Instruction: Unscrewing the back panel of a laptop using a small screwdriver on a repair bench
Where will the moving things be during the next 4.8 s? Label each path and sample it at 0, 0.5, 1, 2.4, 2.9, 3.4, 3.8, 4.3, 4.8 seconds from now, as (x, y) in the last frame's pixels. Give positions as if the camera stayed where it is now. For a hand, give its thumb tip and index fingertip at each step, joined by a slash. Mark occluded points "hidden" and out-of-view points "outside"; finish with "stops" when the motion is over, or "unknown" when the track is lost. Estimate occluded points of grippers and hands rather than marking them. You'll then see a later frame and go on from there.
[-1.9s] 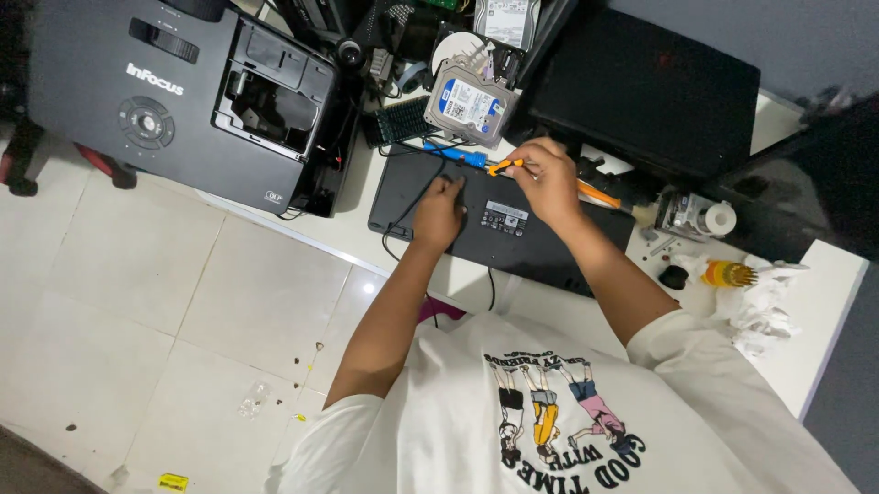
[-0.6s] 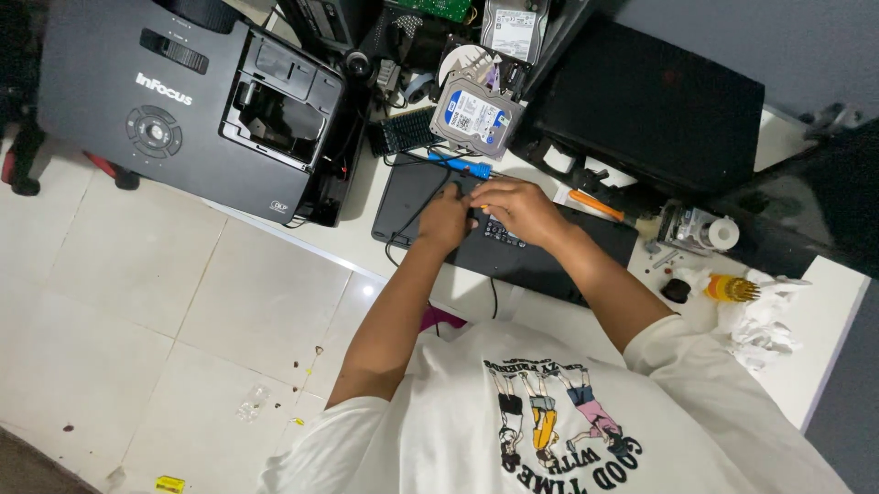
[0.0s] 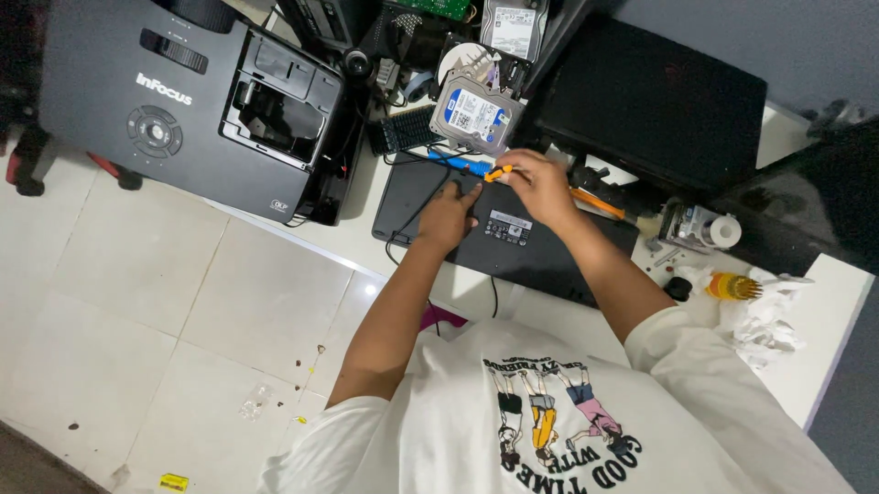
small orange and black screwdriver: (499, 172) (494, 172) (490, 179) (482, 169) stops
left hand: (476, 221)/(478, 189) (475, 223)/(477, 189) (475, 222)/(478, 190) (464, 231)/(466, 185) (463, 228)/(463, 184) (466, 228)/(462, 183) (465, 227)/(463, 184) stops
right hand: (501, 175)/(494, 163) (494, 178)/(489, 159) (490, 182)/(483, 168) (485, 158)/(491, 148) (477, 159)/(475, 162) (473, 152)/(470, 144) (488, 162)/(484, 158) (476, 166)/(473, 158) (476, 173)/(474, 163)

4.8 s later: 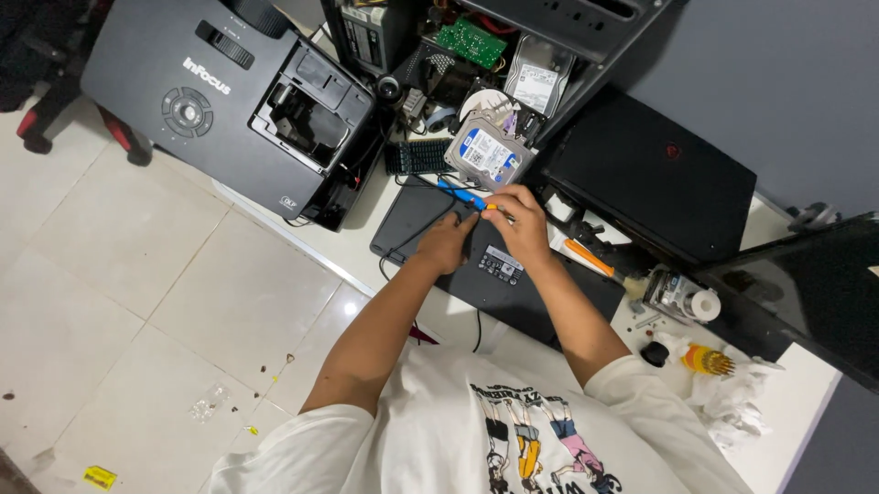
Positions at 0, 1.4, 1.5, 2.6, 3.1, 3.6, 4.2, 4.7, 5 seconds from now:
small orange and black screwdriver: (490, 207) (491, 206) (494, 201) (540, 224) (556, 245) (579, 259) (545, 263) stops
left hand: (465, 260)/(475, 215) (465, 262)/(477, 217) (465, 261)/(476, 216) (484, 231)/(487, 216) (489, 243)/(495, 242) (493, 295)/(477, 240) (517, 295)/(506, 243) (523, 278)/(521, 237) (521, 269)/(529, 238)
right hand: (484, 207)/(485, 198) (490, 201)/(487, 192) (496, 196)/(486, 183) (551, 225)/(557, 208) (566, 246)/(574, 231) (602, 268)/(605, 261) (576, 268)/(566, 264) (576, 266)/(568, 261) (576, 261)/(573, 260)

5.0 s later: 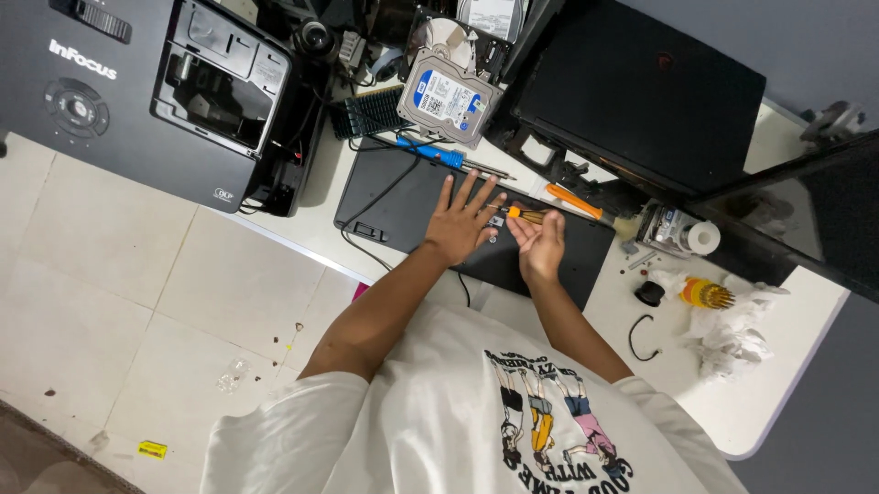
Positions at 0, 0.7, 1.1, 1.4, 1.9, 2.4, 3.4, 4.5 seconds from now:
small orange and black screwdriver: (525, 214) (505, 215) (515, 223) (516, 240) (504, 227) (505, 231) (433, 252) (415, 263)
left hand: (496, 229)/(503, 193) (478, 227)/(490, 197) (473, 240)/(483, 215) (461, 259)/(472, 233) (459, 265)/(471, 233) (421, 261)/(409, 206) (414, 265)/(397, 205) (408, 270)/(396, 207)
right hand: (558, 210)/(557, 206) (538, 206)/(528, 206) (549, 215)/(540, 214) (545, 224)/(537, 223) (524, 204)/(522, 206) (531, 214)/(522, 212) (432, 257)/(431, 243) (418, 273)/(413, 260)

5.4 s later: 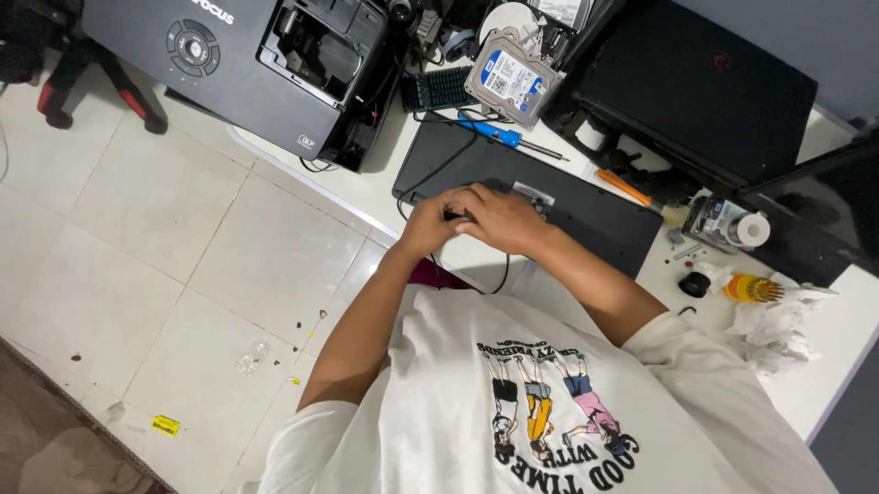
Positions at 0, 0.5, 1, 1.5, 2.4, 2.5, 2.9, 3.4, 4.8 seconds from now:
small orange and black screwdriver: (464, 215) (473, 214) stops
left hand: (471, 223)/(471, 192) (479, 226)/(482, 203) (473, 223)/(476, 215) (478, 228)/(481, 211) (483, 228)/(482, 216) (482, 228)/(478, 216) (484, 226)/(486, 211) (484, 223)/(488, 205) (479, 226)/(487, 213)
right hand: (456, 230)/(460, 205) (470, 220)/(465, 214) (472, 213)/(473, 201) (465, 216)/(465, 203) (479, 205)/(473, 198) (472, 216)/(473, 203) (474, 213)/(467, 201) (482, 204)/(468, 195) (478, 211)/(467, 199)

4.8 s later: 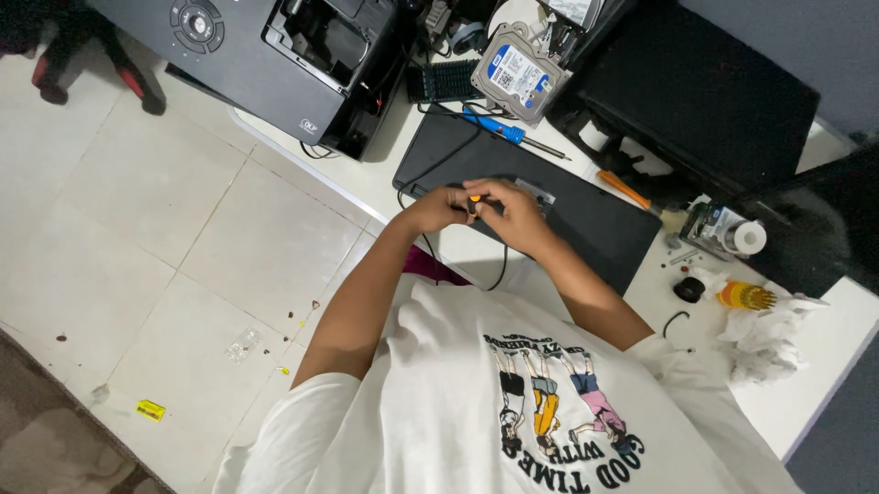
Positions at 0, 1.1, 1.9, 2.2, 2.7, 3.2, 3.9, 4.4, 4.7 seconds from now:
left hand: (476, 221)/(484, 208) (478, 220)/(484, 203) (477, 217)/(487, 202) (476, 217)/(482, 199) (483, 214)/(489, 189) (478, 215)/(482, 204) (465, 213)/(471, 195) (463, 217)/(466, 203) (465, 216)/(466, 201)
right hand: (475, 204)/(465, 192) (481, 206)/(472, 190) (494, 200)/(472, 191) (485, 200)/(469, 194) (487, 201)/(468, 194) (488, 201)/(469, 193) (481, 202)/(473, 184) (478, 205)/(470, 188) (470, 209)/(462, 198)

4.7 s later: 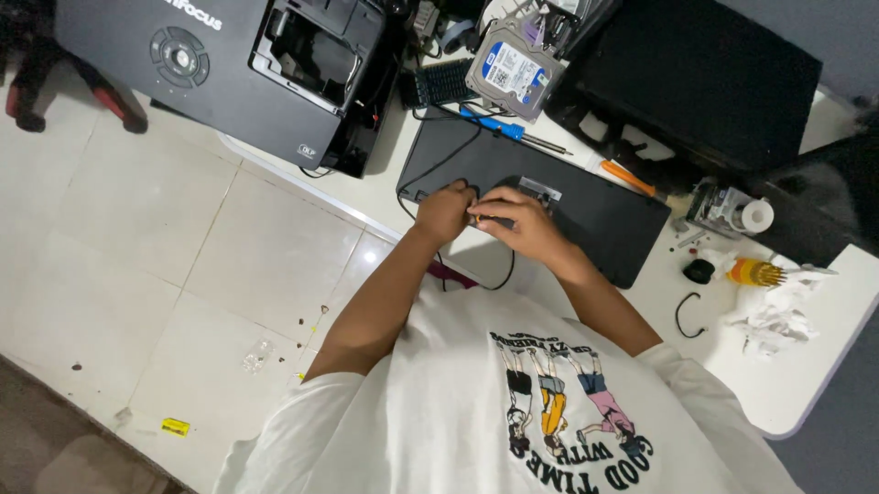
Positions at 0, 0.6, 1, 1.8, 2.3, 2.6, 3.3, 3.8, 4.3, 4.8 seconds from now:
right hand: (481, 222)/(471, 211) (490, 220)/(481, 207) (492, 218)/(486, 196) (502, 212)/(488, 196) (472, 229)/(464, 215) (480, 230)/(471, 220) (481, 232)/(478, 219) (477, 231)/(472, 220) stops

